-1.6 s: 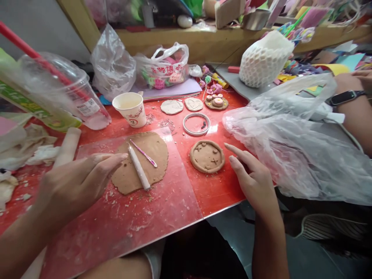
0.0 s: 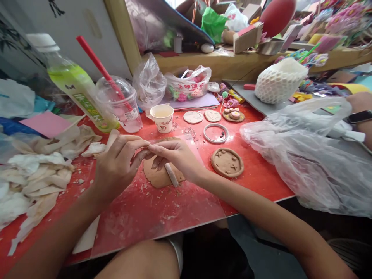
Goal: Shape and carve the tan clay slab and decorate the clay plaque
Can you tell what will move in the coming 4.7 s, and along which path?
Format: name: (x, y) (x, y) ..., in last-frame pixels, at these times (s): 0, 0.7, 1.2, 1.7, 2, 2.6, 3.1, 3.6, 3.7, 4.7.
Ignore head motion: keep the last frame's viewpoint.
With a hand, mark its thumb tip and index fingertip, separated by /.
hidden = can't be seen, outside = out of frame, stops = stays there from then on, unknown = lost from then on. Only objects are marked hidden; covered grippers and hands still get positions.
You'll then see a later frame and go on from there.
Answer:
small strip of tan clay: (148, 147) (148, 150) (146, 153) (150, 155) (149, 153) (151, 151) (154, 145) (158, 143) (159, 142) (156, 145)
left hand: (145, 150)/(147, 144) (142, 155)/(151, 147) (142, 155)/(140, 154) (146, 155)/(141, 156) (147, 156)/(144, 152) (149, 157)/(148, 153) (144, 150)/(137, 152) (153, 159)/(151, 160) (154, 162)/(152, 163) (151, 154)/(152, 152)
right hand: (148, 146)/(145, 156) (149, 145)/(154, 158) (146, 151)/(152, 157) (152, 144)/(157, 159) (149, 148)/(154, 159) (151, 145)/(154, 160) (162, 137)/(149, 151) (164, 142)/(159, 147) stops

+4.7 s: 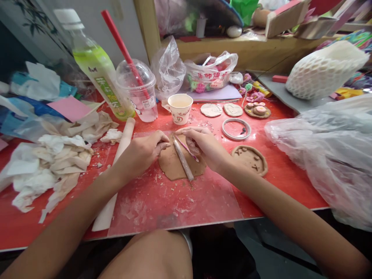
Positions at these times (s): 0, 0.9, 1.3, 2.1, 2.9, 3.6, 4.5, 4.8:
gray clay carving knife: (184, 160) (185, 163) (182, 139) (200, 162) (209, 155) (216, 167) (213, 177) (215, 181)
left hand: (167, 144)/(168, 143) (167, 139)/(158, 145) (164, 138)/(157, 142) (164, 140)/(158, 144) (165, 144)/(159, 148) (162, 148)/(158, 151) (162, 149)/(157, 154) (163, 149)/(158, 155)
right hand: (183, 132)/(176, 135) (175, 148)/(189, 154) (180, 145)/(192, 145) (189, 154)/(183, 175) (188, 165)/(199, 165) (190, 166)/(200, 174) (185, 174)/(199, 184) (187, 175)/(202, 184)

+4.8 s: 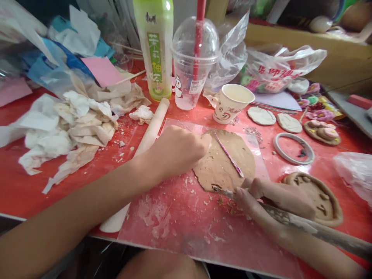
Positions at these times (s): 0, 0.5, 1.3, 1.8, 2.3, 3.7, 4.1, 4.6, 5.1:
gray clay carving knife: (294, 222) (299, 209) (291, 196) (291, 196) (290, 194) (294, 172) (295, 167) (294, 166) (290, 165)
left hand: (202, 147)/(192, 151) (201, 145)/(192, 147) (200, 143)/(197, 145) (200, 145)/(201, 148) (201, 151)/(206, 152) (228, 164)/(223, 175) (222, 159)/(231, 168) (222, 151)/(223, 159) (214, 147)/(225, 151)
right hand: (236, 192)/(260, 214) (241, 185)/(254, 198) (242, 184)/(256, 198) (239, 185)/(256, 200) (241, 183)/(254, 194) (277, 154)/(291, 167) (280, 153)/(290, 162) (279, 153)/(287, 161) (275, 153)/(286, 166)

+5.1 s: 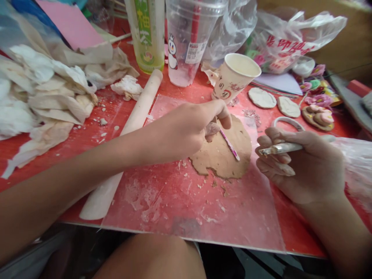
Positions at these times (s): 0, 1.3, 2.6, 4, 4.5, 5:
gray clay carving knife: (291, 146) (295, 169) (250, 166) (230, 171) stops
left hand: (212, 126)/(223, 132) (212, 127)/(221, 134) (210, 105)/(199, 125) (241, 70)/(238, 60) (221, 77)/(221, 79) (204, 112)/(208, 114)
right hand: (276, 134)/(287, 147) (240, 163)/(256, 176) (235, 152)/(222, 139) (236, 88)/(246, 71) (243, 94)/(269, 56) (239, 99)/(253, 65)

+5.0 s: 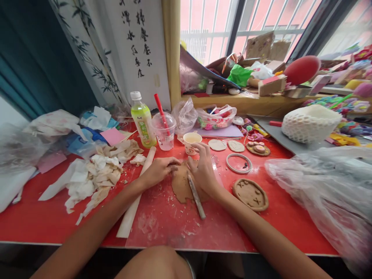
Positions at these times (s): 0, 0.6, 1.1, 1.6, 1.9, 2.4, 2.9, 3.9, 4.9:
left hand: (178, 166)/(182, 166) (175, 170)/(182, 169) (166, 180)/(183, 177) (169, 181)/(183, 180) (169, 181)/(181, 182) (170, 179)/(181, 181) (173, 164)/(177, 159) (176, 168)/(174, 166) (197, 202)/(204, 191)
right hand: (191, 157)/(190, 145) (191, 159)/(189, 150) (193, 158)/(189, 150) (191, 159)/(187, 153) (191, 158)/(186, 154) (190, 159)/(186, 154) (189, 162)/(184, 157) (190, 162)/(186, 156) (197, 154)/(193, 150)

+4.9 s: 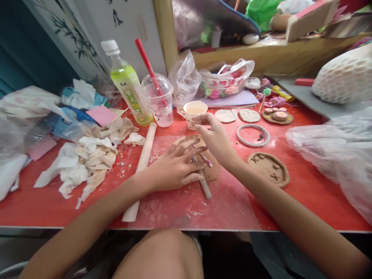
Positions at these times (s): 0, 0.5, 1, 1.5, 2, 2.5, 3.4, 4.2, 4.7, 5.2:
gray clay carving knife: (203, 182) (197, 184) (197, 191) (193, 177) stops
left hand: (202, 181)/(210, 169) (199, 174)/(204, 166) (200, 180)/(208, 173) (177, 144)/(174, 144) (176, 148)/(169, 150) (174, 144)/(167, 145) (171, 143)/(168, 147) (176, 143)/(178, 141) (174, 141)/(180, 140) (168, 144)/(174, 147)
right hand: (200, 127)/(195, 122) (199, 128)/(194, 122) (199, 128)/(194, 123) (203, 124)/(198, 120) (202, 127)/(199, 122) (197, 131)/(193, 128) (194, 135)/(189, 133) (191, 139)/(186, 139) stops

